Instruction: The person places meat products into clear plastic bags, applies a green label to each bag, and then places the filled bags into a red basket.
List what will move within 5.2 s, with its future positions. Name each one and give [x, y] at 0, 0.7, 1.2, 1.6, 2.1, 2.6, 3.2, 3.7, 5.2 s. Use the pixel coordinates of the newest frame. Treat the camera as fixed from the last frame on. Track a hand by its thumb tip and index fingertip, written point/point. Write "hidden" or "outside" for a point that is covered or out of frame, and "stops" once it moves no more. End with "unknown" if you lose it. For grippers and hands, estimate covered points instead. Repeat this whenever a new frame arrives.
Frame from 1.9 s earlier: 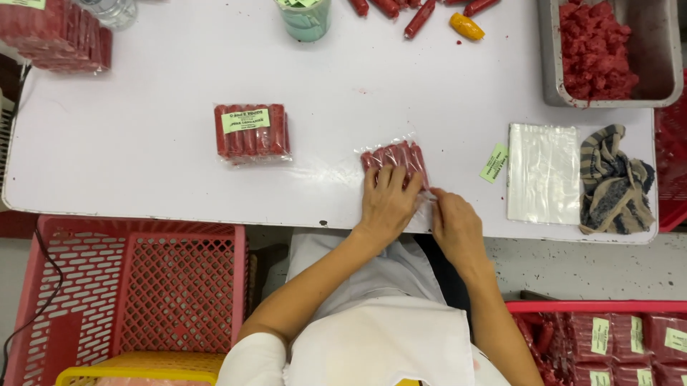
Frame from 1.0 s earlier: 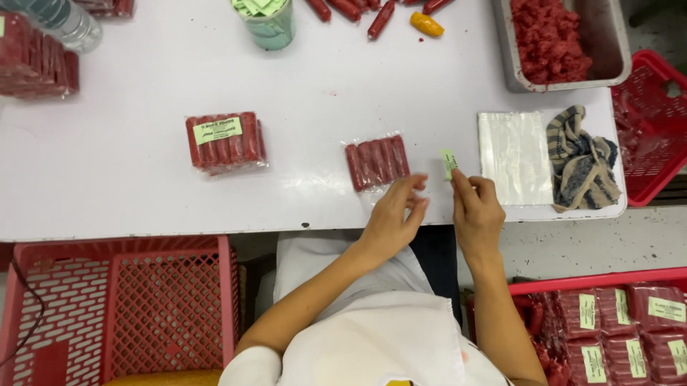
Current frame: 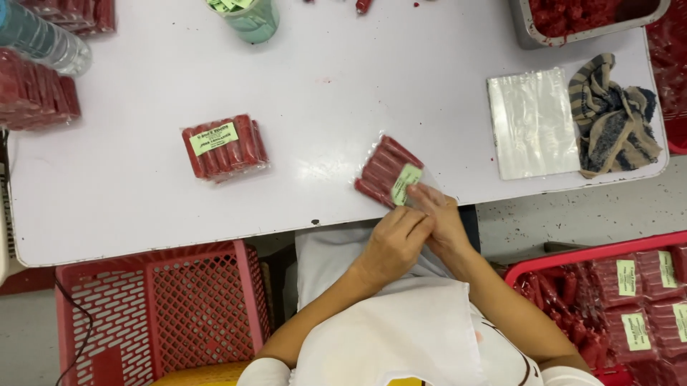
clear bag of red sausages: [390, 174] [391, 168] [403, 191] [348, 171] [347, 183] [342, 163] [226, 142] [213, 139] [213, 139]
green paper label: [406, 184] [399, 174] [405, 191] hidden hidden hidden [201, 140] [203, 131] [203, 131]
left hand: [430, 225]/[436, 219] [389, 191]/[380, 190] [431, 161]/[428, 156] [335, 165]/[327, 161] [331, 180]/[328, 165] [320, 182]/[316, 164] [180, 156]/[158, 140] [300, 145]/[298, 132] [447, 163]/[428, 166]
right hand: [403, 182]/[405, 187] [426, 201]/[427, 178] [447, 209]/[437, 211] [361, 160]/[352, 119] [336, 218]/[332, 202] [342, 176]/[339, 147] [224, 156]/[222, 118] [369, 195]/[363, 187] [586, 353]/[621, 358]

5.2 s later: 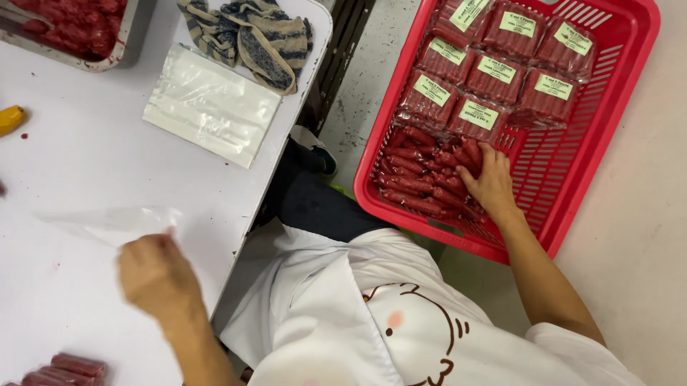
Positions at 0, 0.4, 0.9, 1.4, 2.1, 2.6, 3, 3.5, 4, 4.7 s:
clear plastic bag: [116, 224] [135, 231] [109, 252] [111, 276] [123, 210] [140, 248] [150, 274] [135, 297] [167, 267] [163, 267]
handful of red sausages: [469, 157] [470, 156] [460, 173] [410, 149] [170, 210] [184, 215] [186, 228] [142, 276] [175, 257] [157, 274]
left hand: [164, 225]/[158, 243] [188, 236]/[188, 227] [159, 246]/[160, 237] [102, 297]/[78, 300] [95, 242]/[94, 245] [167, 259]/[163, 254] [126, 264]/[127, 257] [125, 295]/[121, 290] [113, 305]/[102, 296] [118, 305]/[109, 315]
right hand: [459, 169]/[481, 143] [463, 167]/[476, 144] [450, 193]/[464, 159] [399, 172]/[392, 151] [130, 245]/[105, 226] [122, 226]/[116, 225] [165, 263]/[137, 250] [116, 301]/[99, 293] [161, 299]/[119, 301] [147, 281]/[124, 298]

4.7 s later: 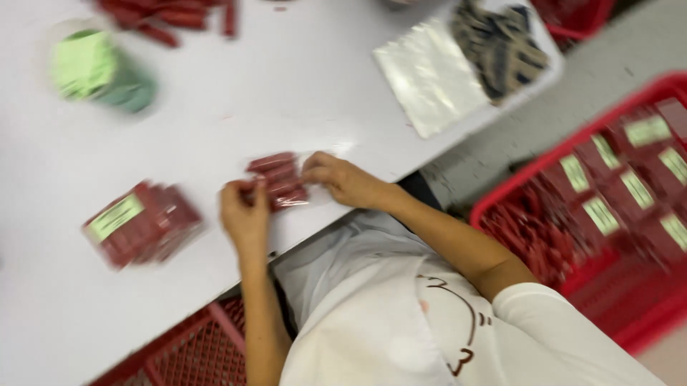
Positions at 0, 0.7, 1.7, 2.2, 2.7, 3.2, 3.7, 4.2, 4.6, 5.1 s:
clear plastic bag: [284, 178] [279, 204] [279, 204] [279, 204] [279, 204] [279, 204] [287, 174] [288, 170] [286, 175] [274, 183]
handful of red sausages: [277, 180] [273, 206] [273, 206] [273, 206] [273, 206] [273, 206] [279, 176] [285, 172] [284, 176] [272, 185]
red basket of packed sausages: [606, 214] [658, 236] [617, 227] [612, 209] [593, 202] [564, 152] stops
single red sausage: hidden hidden hidden hidden hidden hidden [480, 171] [275, 175] [255, 180] hidden
left hand: [260, 184]/[248, 187] [499, 220]/[484, 200] [486, 212]/[481, 203] [480, 211]/[475, 200] [505, 218]/[484, 203] [456, 228]/[448, 202] [253, 234]/[255, 224] [253, 183]/[243, 189] [257, 190]/[240, 196] [236, 204]/[219, 189]
right hand: [317, 179]/[295, 181] [621, 346]/[620, 340] [572, 273]/[577, 267] [669, 322]/[672, 317] [679, 299]/[678, 295] [642, 254]/[647, 244] [479, 183]/[482, 165] [293, 181]/[291, 172] [293, 190]/[280, 175] [272, 205]/[257, 200]

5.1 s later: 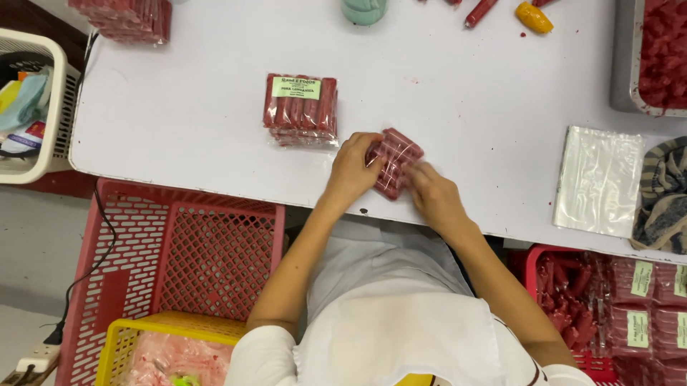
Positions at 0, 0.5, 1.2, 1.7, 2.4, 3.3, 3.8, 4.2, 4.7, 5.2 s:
clear plastic bag: [395, 164] [389, 147] [401, 158] [389, 162] stops
handful of red sausages: [393, 164] [388, 144] [398, 150] [386, 156] stops
bunch of green labels: hidden hidden hidden outside [432, 52] [530, 162] [543, 160] [538, 156] [562, 164] [538, 157]
left hand: [385, 160]/[382, 138] [409, 185]/[417, 179] [416, 166]/[405, 151] outside [425, 37]/outside [545, 167]/[540, 143] [556, 154]/[550, 145] [536, 159]/[532, 148] [555, 160]/[560, 162] [408, 202]/[407, 183]
right hand: [408, 183]/[402, 170] [408, 163]/[414, 141] [437, 132]/[430, 111] outside [452, 57]/[449, 48] [599, 210]/[608, 193] [584, 201]/[593, 185] [578, 206]/[588, 190] [569, 177]/[579, 162] [435, 223]/[435, 227]

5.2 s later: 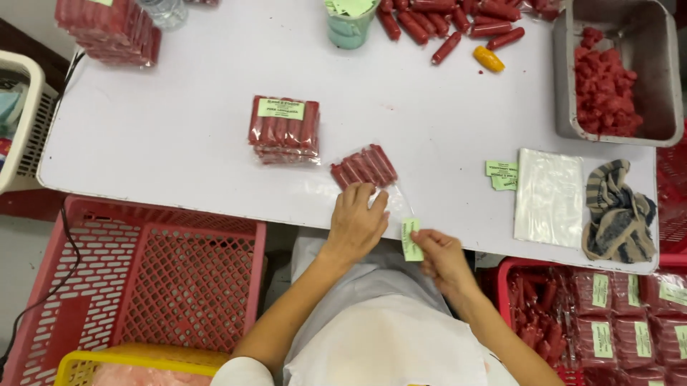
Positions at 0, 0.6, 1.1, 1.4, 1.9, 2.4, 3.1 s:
clear plastic bag: [366, 175] [387, 185] [393, 192] [397, 217] [383, 182] [373, 193] [341, 171]
handful of red sausages: [364, 169] [383, 180] [391, 184] [390, 221] [383, 183] [373, 194] [342, 172]
green paper label: [412, 239] [396, 185] [401, 187] [397, 217] hidden hidden [322, 170]
left hand: [387, 212]/[385, 194] [384, 205]/[392, 194] [404, 194]/[403, 192] [426, 182]/[423, 179] [366, 181]/[365, 181] [360, 178]/[352, 165] [298, 175]/[278, 155]
right hand: [412, 233]/[413, 238] [394, 193]/[405, 210] [406, 270]/[394, 238] [443, 232]/[437, 227] [400, 179]/[402, 177] [378, 194]/[372, 181] [341, 183]/[349, 143]

